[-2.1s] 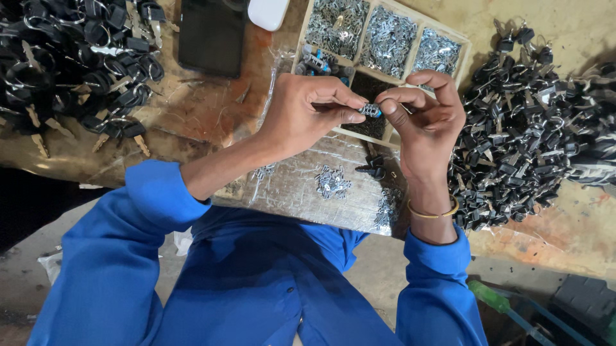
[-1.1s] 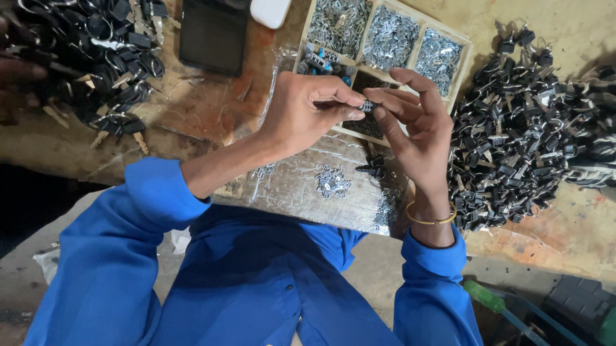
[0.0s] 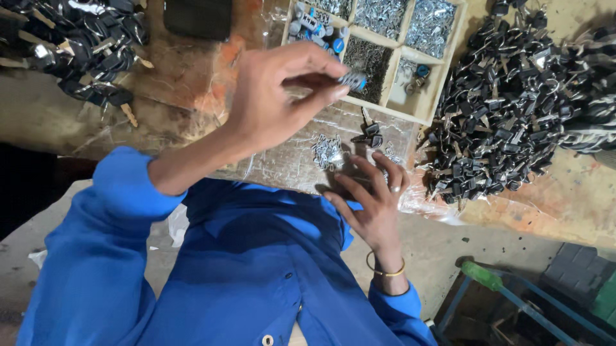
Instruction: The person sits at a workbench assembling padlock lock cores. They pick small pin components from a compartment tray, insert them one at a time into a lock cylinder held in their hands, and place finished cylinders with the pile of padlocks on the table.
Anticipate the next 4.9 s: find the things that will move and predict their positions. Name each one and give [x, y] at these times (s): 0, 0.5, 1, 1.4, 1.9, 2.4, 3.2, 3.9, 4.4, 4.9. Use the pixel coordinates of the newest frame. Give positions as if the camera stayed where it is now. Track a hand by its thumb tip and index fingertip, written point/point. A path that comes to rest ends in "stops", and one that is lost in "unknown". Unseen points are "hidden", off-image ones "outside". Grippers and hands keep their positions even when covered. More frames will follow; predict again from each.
silver lock cylinder with blue cap: [353, 82] [294, 180] [295, 187] [296, 185] [283, 180] [251, 170] [293, 184] [299, 192] [291, 184] [288, 182]
left hand: [340, 87]/[339, 72] [285, 186]/[286, 171] [286, 197]/[282, 186] [287, 196]/[285, 184] [273, 190]/[271, 178] [242, 184]/[237, 172] [286, 195]/[284, 184] [289, 203]/[286, 193] [284, 197]/[283, 185] [278, 193]/[279, 184]
right hand: [327, 196]/[339, 177] [326, 205]/[329, 199] [331, 202]/[337, 192] [314, 195]/[316, 191] [299, 184]/[291, 172] [277, 172]/[285, 153] [306, 193]/[308, 185] [319, 198]/[328, 179] [308, 199]/[311, 194] [293, 194]/[294, 187]

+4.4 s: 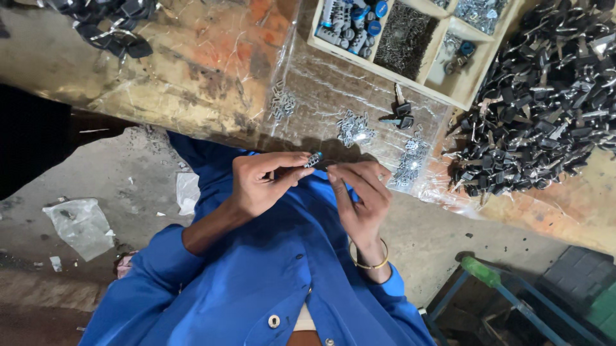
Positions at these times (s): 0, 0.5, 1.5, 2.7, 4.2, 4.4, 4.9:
silver lock cylinder with blue cap: [313, 160] [311, 157] [306, 156] [317, 160] [324, 166] stops
right hand: [330, 176]/[334, 171] [315, 169]/[318, 162] [338, 164]/[342, 162] [333, 180]/[349, 162] [385, 162]/[401, 149] [375, 180]/[407, 159] [358, 193]/[364, 190]

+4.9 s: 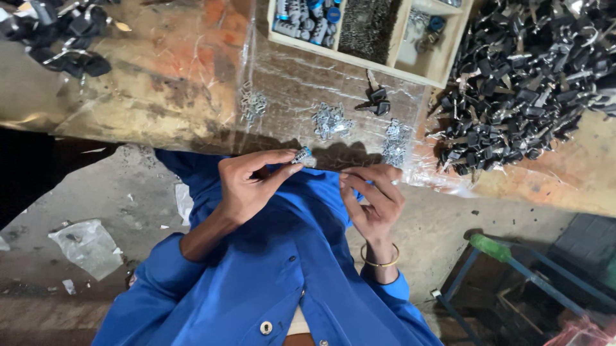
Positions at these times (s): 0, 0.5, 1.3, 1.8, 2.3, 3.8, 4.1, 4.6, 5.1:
silver lock cylinder with blue cap: [302, 156] [302, 154] [305, 172] [304, 160] [331, 253] hidden hidden hidden hidden
bunch of black-headed keys: [376, 99] [376, 99] [377, 94] [348, 159] hidden hidden hidden hidden hidden
bunch of black-headed keys: hidden hidden hidden hidden hidden [383, 83] [382, 84] [386, 87] [387, 68]
left hand: [294, 165]/[290, 154] [291, 167]/[291, 155] [305, 178]/[307, 161] [301, 163]/[299, 150] [302, 191]/[294, 174] outside outside [351, 5]/outside [347, 4]/outside
right hand: [341, 182]/[346, 178] [304, 169]/[316, 161] [371, 116]/[385, 101] [342, 167]/[347, 153] [350, 158]/[354, 146] [392, 102]/[398, 88] [387, 105]/[395, 97] [379, 93]/[393, 73] [377, 29]/[383, 18]

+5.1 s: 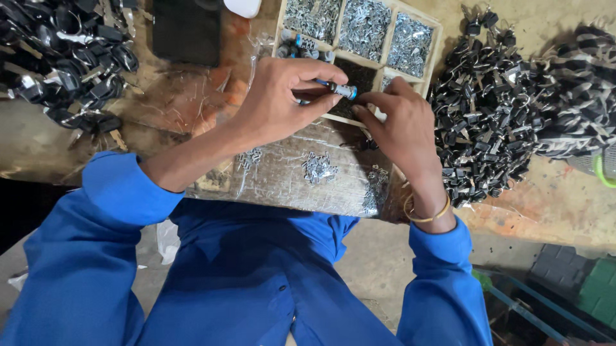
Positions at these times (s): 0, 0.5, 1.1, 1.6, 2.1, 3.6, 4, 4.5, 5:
silver lock cylinder with blue cap: [343, 90] [348, 77] [350, 76] [348, 82] [344, 84] [351, 84] [345, 79] stops
right hand: [359, 108]/[364, 100] [367, 75]/[374, 71] [369, 74]/[369, 71] [360, 79]/[360, 74] [354, 81]/[356, 74] [371, 75]/[393, 43] [357, 81]/[381, 41] [351, 84]/[374, 51] [352, 85]/[367, 58]

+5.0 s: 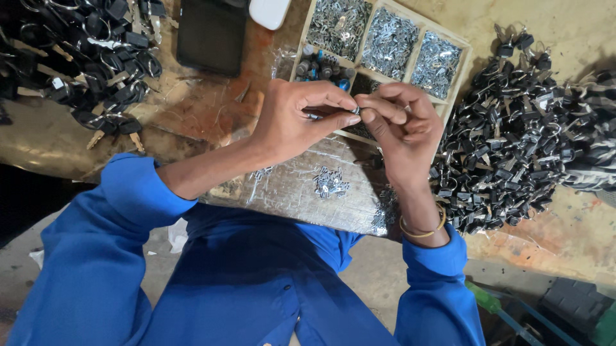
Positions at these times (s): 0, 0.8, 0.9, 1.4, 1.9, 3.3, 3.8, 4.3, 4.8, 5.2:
right hand: [366, 113]/[384, 87] [374, 110]/[373, 105] [373, 111]/[369, 105] [368, 115]/[367, 105] [368, 117]/[364, 104] [379, 109]/[385, 102] [374, 111]/[380, 104] [374, 112]/[378, 104] [368, 115]/[373, 105] [379, 109]/[377, 90]

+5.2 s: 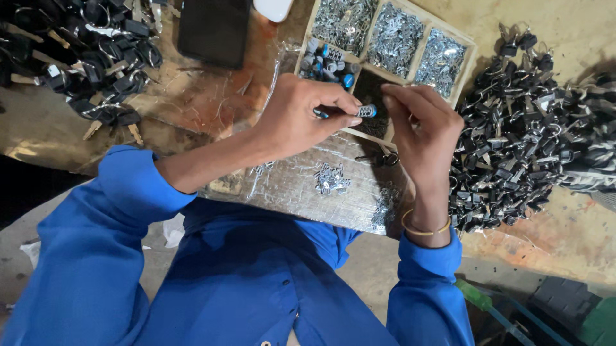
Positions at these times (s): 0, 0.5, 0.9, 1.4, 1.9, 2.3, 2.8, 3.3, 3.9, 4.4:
silver lock cylinder with blue cap: [366, 111] [365, 112] [347, 135] [292, 216] [300, 225] stops
left hand: [356, 121]/[352, 110] [354, 118]/[353, 107] [336, 140]/[331, 132] [283, 224]/[285, 209] [294, 235]/[293, 221] stops
right hand: [382, 105]/[382, 86] [379, 173]/[384, 161] [334, 220]/[343, 205] [319, 238]/[324, 228] [317, 234]/[319, 228] [307, 234]/[319, 223] [321, 239]/[324, 235] [308, 234]/[319, 227] [320, 240]/[328, 234] [311, 238]/[315, 235]

